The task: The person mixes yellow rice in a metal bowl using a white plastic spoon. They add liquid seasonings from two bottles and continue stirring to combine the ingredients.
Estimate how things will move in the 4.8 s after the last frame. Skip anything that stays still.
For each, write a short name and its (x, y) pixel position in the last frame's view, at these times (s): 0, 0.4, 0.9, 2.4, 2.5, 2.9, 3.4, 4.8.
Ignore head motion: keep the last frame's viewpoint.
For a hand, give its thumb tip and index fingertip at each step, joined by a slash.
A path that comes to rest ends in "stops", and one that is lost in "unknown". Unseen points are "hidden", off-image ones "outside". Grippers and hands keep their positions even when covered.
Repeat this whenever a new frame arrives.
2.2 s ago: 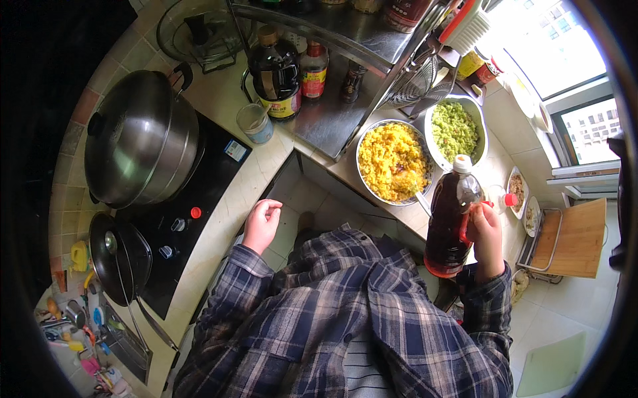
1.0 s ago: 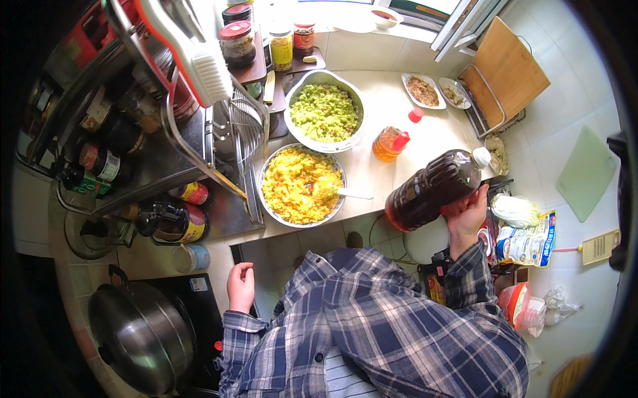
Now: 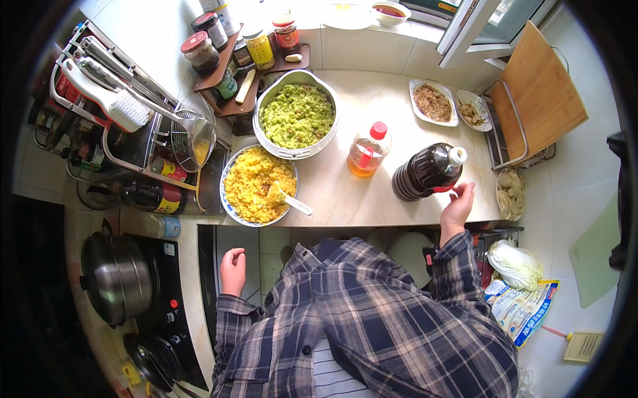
white plastic mixing spoon: (289, 200) (289, 200) (286, 193) (286, 185) (286, 185) (286, 185) (282, 183) (276, 213)
white bowl of chopped green vegetables: (296, 114) (296, 114) (296, 114) (312, 112) (314, 111) (329, 107) (316, 93) (316, 93)
left hand: (242, 255)/(242, 251) (241, 235)/(232, 226) (246, 219)/(238, 209) (251, 218)/(239, 205) (252, 218)/(239, 205) (251, 222)/(238, 209) stops
right hand: (473, 184)/(458, 186) (366, 222)/(371, 215) (307, 207)/(298, 196) (285, 128)/(291, 123) (289, 126)/(294, 121) (310, 128)/(311, 123) (281, 203)/(286, 183) (284, 221)/(281, 218)

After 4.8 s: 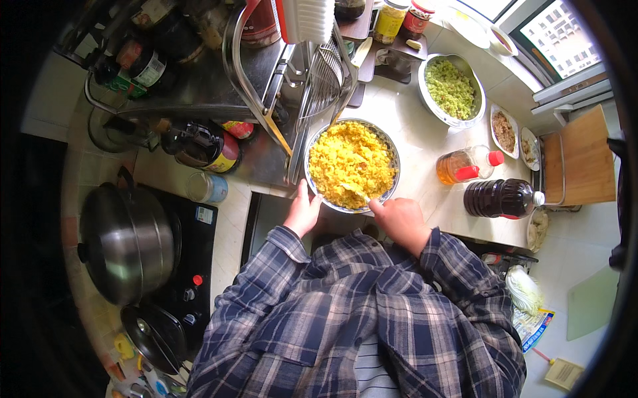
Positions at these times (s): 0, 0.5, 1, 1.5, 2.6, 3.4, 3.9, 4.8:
white plastic mixing spoon: (363, 197) (383, 148) (392, 149) (379, 159) (358, 144) (375, 143) (371, 154) (363, 149)
right hand: (380, 212)/(379, 208) (399, 169)/(398, 164) (409, 174)/(410, 170) (387, 172)/(392, 169) (381, 162)/(376, 161) (395, 159)/(395, 155) (394, 168)/(390, 166) (379, 166)/(382, 163)

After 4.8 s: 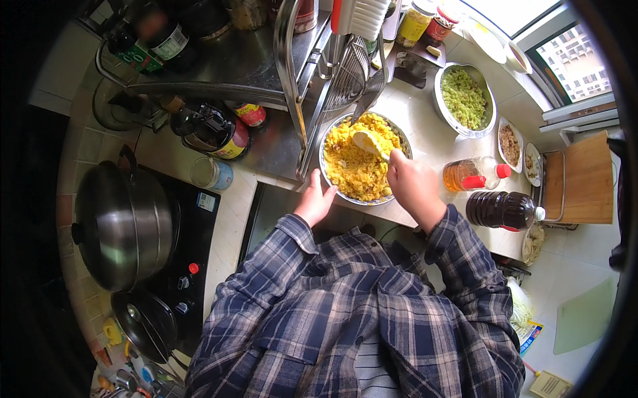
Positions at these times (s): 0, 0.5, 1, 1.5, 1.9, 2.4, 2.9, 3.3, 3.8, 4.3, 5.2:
white plastic mixing spoon: (376, 148) (375, 163) (375, 141) (383, 131) (408, 140) (397, 153) (385, 163) (403, 165) (398, 166) (387, 178) (368, 195)
right hand: (392, 167)/(394, 164) (398, 178)/(396, 178) (393, 162)/(386, 152) (405, 149)/(398, 144) (420, 155)/(421, 152) (410, 170)/(413, 168) (404, 181)/(399, 176) (415, 190)/(412, 183) (403, 173)/(406, 171) (410, 209)/(409, 203) (389, 213)/(394, 209)

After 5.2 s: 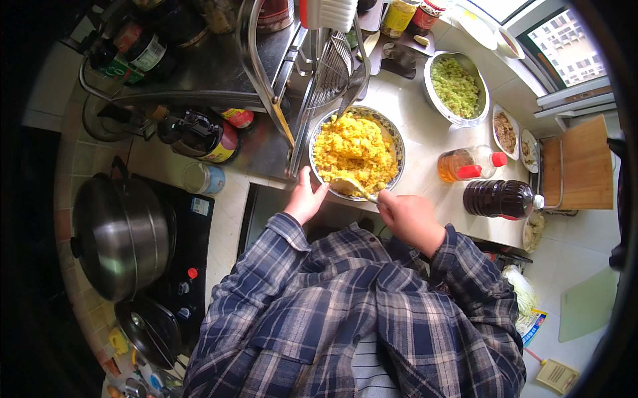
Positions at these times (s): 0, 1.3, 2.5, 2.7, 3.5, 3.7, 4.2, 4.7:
white plastic mixing spoon: (360, 191) (390, 156) (378, 182) (383, 171) (376, 155) (389, 132) (354, 136) (359, 131)
right hand: (383, 207)/(387, 204) (415, 180)/(419, 178) (393, 181)/(397, 183) (401, 175)/(404, 178) (401, 179)/(400, 177) (407, 150)/(411, 147) (380, 152)/(378, 149) (381, 146)/(381, 142)

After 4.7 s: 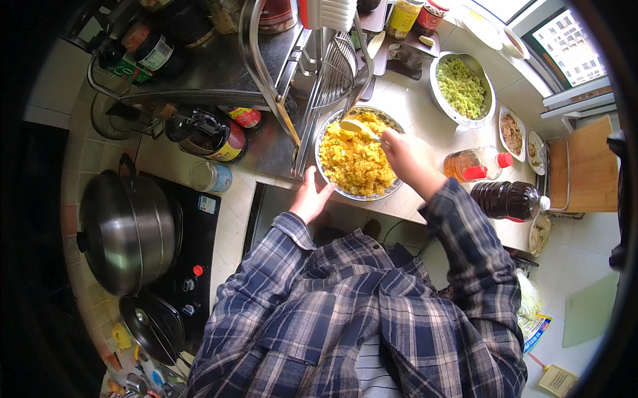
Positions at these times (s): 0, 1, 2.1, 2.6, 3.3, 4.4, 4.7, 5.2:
white plastic mixing spoon: (364, 130) (389, 173) (402, 181) stops
blue plastic salt cup: (210, 176) (210, 176) (198, 208) (265, 228) (278, 227) (292, 210) (277, 206) (255, 213)
small long-handled seasoning spoon: hidden hidden (182, 188) (279, 252) (285, 253) (330, 232) (357, 201) (395, 160)
left hand: (331, 185)/(314, 167) (320, 197)/(306, 177) (189, 224)/(181, 220) (267, 249)/(257, 244) (282, 249)/(273, 241) (292, 236)/(283, 226) (277, 231)/(270, 226) (257, 234)/(248, 231)
right hand: (386, 146)/(387, 142) (407, 189)/(404, 186) (436, 224)/(441, 206) (310, 267)/(280, 235) (311, 256)/(308, 251) (368, 244)/(362, 243) (415, 206)/(401, 213) (415, 170)/(408, 172)

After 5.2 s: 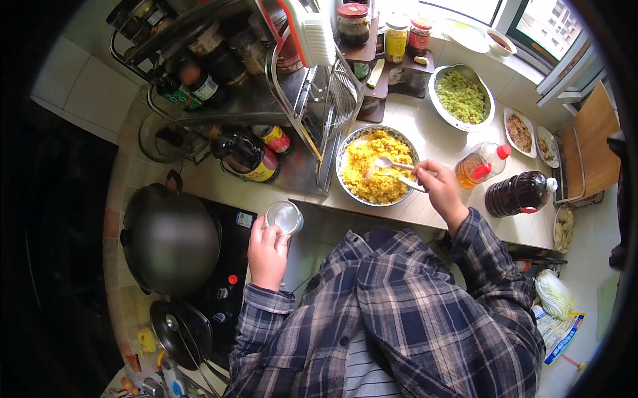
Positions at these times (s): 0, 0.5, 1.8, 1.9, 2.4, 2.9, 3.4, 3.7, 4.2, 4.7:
blue plastic salt cup: (284, 218) (286, 217) (240, 193) (201, 165) (233, 75) stops
small long-handled seasoning spoon: (399, 165) (424, 165) (215, 141) (191, 141) (228, 39) (234, 34) stops
soy sauce jug with gold cap and yellow label: (244, 154) (244, 154) (244, 154) (244, 154) (244, 154) (244, 155) (243, 189) (269, 240) (289, 245) (293, 238)
left hand: (286, 235)/(278, 232) (289, 234)/(280, 230) (230, 212)/(222, 210) (187, 186)/(180, 184) (217, 76)/(206, 71) (242, 165)/(238, 165) (230, 187)/(236, 191) (262, 243)/(263, 246) (289, 257)/(288, 254) (296, 251)/(289, 252)
right hand: (417, 172)/(413, 175) (444, 168)/(440, 171) (372, 208)/(367, 200) (384, 212)/(379, 210) (432, 218)/(425, 217) (451, 224)/(445, 223) (405, 224)/(402, 219) (306, 227)/(310, 199) (299, 240)/(294, 221) (305, 236)/(315, 211)

